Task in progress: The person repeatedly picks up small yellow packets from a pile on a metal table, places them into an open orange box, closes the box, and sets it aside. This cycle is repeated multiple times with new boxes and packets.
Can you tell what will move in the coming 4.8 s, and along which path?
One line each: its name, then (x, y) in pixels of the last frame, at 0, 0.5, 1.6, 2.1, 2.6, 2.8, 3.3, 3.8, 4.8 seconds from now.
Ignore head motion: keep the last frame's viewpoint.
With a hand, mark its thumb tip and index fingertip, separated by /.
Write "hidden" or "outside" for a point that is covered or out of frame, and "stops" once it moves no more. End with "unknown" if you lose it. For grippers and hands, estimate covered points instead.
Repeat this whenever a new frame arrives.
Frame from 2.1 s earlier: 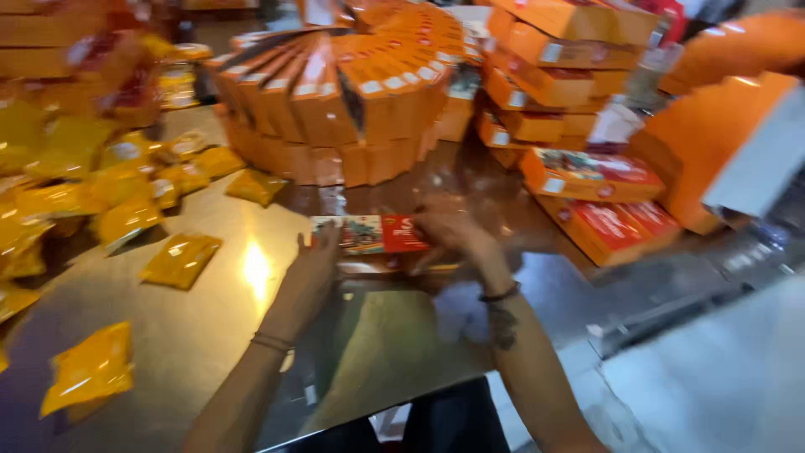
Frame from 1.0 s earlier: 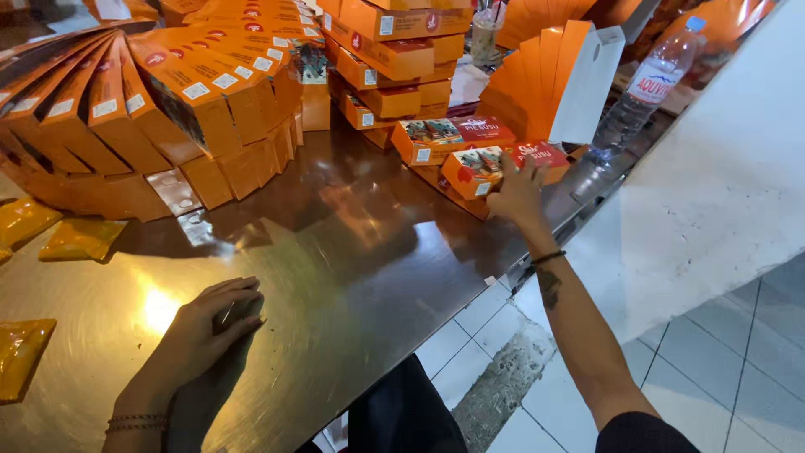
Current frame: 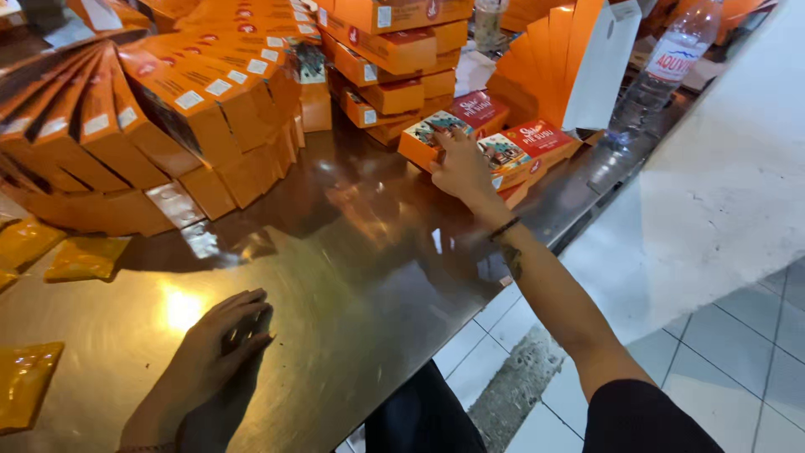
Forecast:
closed orange printed box: (453, 127) (431, 141) stops
orange box with white interior: (599, 68) (597, 58) (295, 240) (329, 226) stops
yellow packet: outside outside outside outside outside outside outside (144, 439) (177, 412)
yellow packet: (25, 385) (25, 385) (25, 385) (25, 385) (25, 385) (25, 385) (25, 385) (161, 287) hidden
left hand: (270, 344)/(269, 312) (270, 348)/(270, 313) (176, 355)/(170, 328) unknown
right hand: (431, 167)/(436, 138) (560, 85)/(558, 86) (311, 266)/(269, 235) (284, 367)/(255, 369) (255, 403)/(233, 416) (188, 443)/outside outside (223, 387)/(183, 330) (220, 337)/(196, 305)

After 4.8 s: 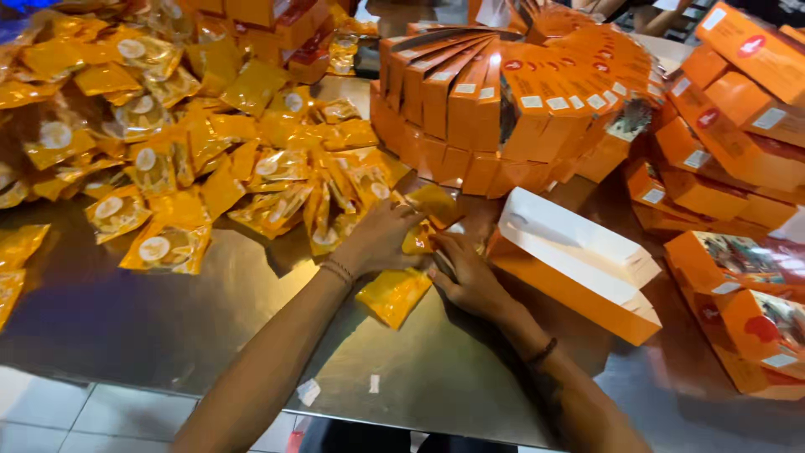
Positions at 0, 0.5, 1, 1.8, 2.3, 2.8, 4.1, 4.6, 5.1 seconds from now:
orange box with white interior: (575, 267) (575, 267) (575, 267) (575, 267) (575, 267) (575, 267) (554, 247) (546, 238) (552, 233)
bunch of yellow packets: (421, 237) (459, 235) (463, 229) (476, 256) (472, 249) (467, 248) (509, 264) (502, 268) (526, 266)
left hand: (428, 268)/(428, 220) (437, 233)/(454, 234) (431, 224)/(424, 253) (422, 206)/(417, 224) (403, 248)/(395, 229) (401, 195)/(387, 189) (481, 308)/(489, 287) (485, 304)/(491, 279) (389, 241)/(374, 191)
right hand: (429, 277)/(430, 243) (451, 241)/(441, 241) (460, 229)/(468, 222) (473, 253)/(478, 249) (473, 247)/(487, 218) (460, 263)/(462, 249) (495, 247)/(521, 248) (493, 266)/(519, 268) (443, 294)/(457, 279)

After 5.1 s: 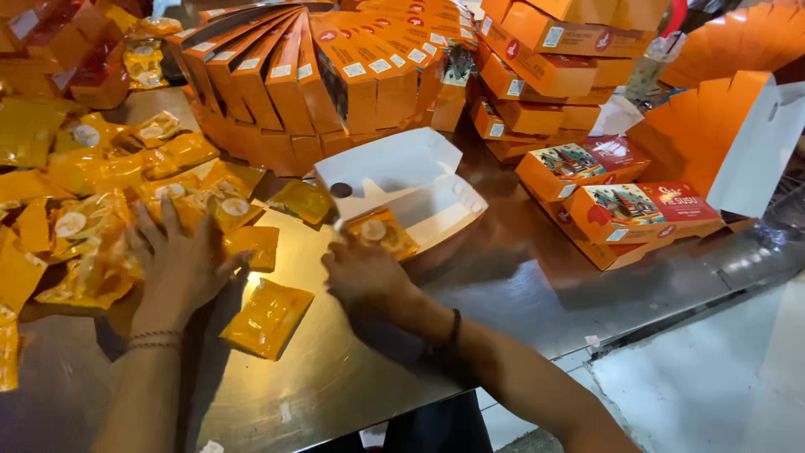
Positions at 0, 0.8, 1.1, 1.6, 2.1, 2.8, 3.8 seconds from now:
bunch of yellow packets: hidden (297, 312) (313, 295) (326, 288) (339, 236) (315, 246) (327, 241)
heap of yellow packets: (151, 233) (142, 251) (126, 269) stops
left hand: (250, 258)/(214, 210) (264, 284)/(240, 239) (247, 269)/(243, 248) (270, 281)/(250, 250) (264, 223)/(276, 206) (312, 280)/(309, 217) (285, 274)/(293, 250)
right hand: (325, 291)/(335, 271) (297, 332)/(291, 282) (313, 314)/(309, 292) (327, 334)/(312, 272) (335, 230)/(345, 210) (306, 245)/(315, 241) (348, 260)/(335, 223)

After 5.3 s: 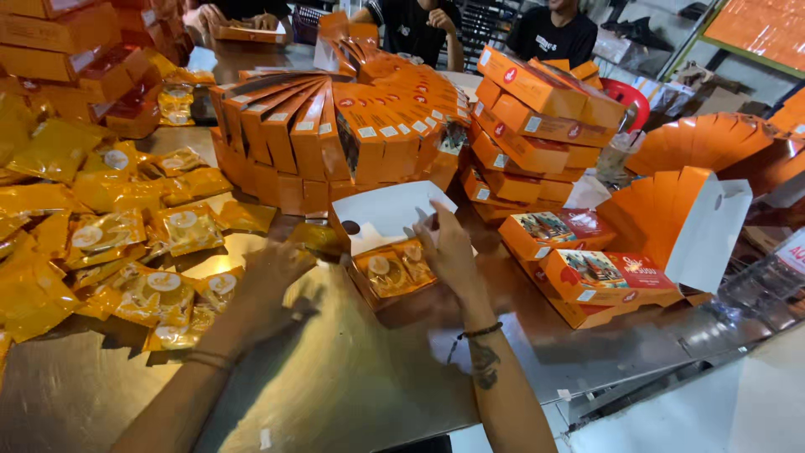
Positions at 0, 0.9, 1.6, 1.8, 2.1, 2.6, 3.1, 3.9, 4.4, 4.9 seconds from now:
orange box with white interior: (396, 245) (403, 234) (403, 234) (403, 234) (403, 234) (403, 234) (403, 234) (398, 238) (387, 254) (367, 258)
bunch of yellow packets: hidden (319, 282) (309, 305) (309, 303) (303, 270) (319, 302) (313, 297) (467, 209) (427, 272) (413, 280)
left hand: (312, 304)/(317, 259) (295, 301)/(299, 283) (268, 313)/(256, 259) (287, 313)/(279, 286) (325, 282)/(302, 266) (192, 371)/(199, 320) (242, 245)/(236, 245) (385, 327)/(394, 282) (349, 321)/(332, 309) (314, 260)/(294, 253)
right hand: (417, 228)/(432, 208) (315, 303)/(322, 280) (333, 314)/(324, 285) (318, 308)/(321, 279) (326, 265)/(324, 263) (323, 307)/(309, 289) (311, 298)/(322, 281) (468, 204)/(481, 201) (429, 253)/(444, 241) (413, 254)/(412, 246)

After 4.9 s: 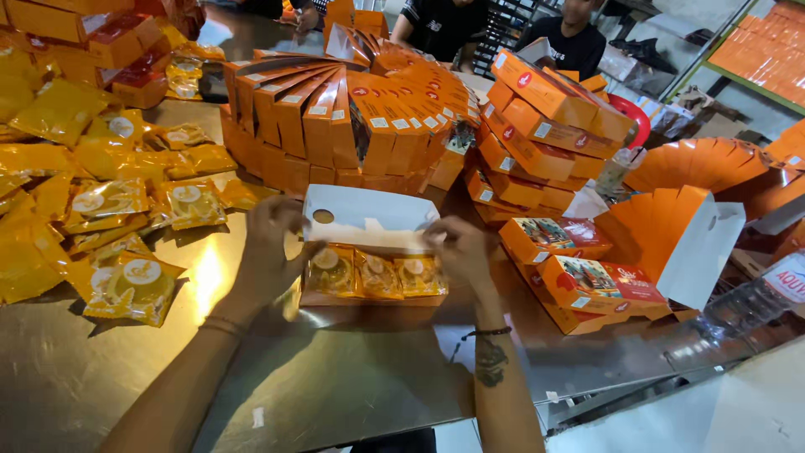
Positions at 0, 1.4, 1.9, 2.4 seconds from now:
orange box with white interior: (372, 252) (373, 272) (387, 272) (607, 192)
left hand: (324, 248)/(305, 239) (345, 304)/(339, 272) (355, 302)/(343, 229) (362, 311)/(368, 284)
right hand: (422, 250)/(421, 243) (405, 320)/(399, 254) (387, 317)/(394, 249) (592, 216)/(624, 196)

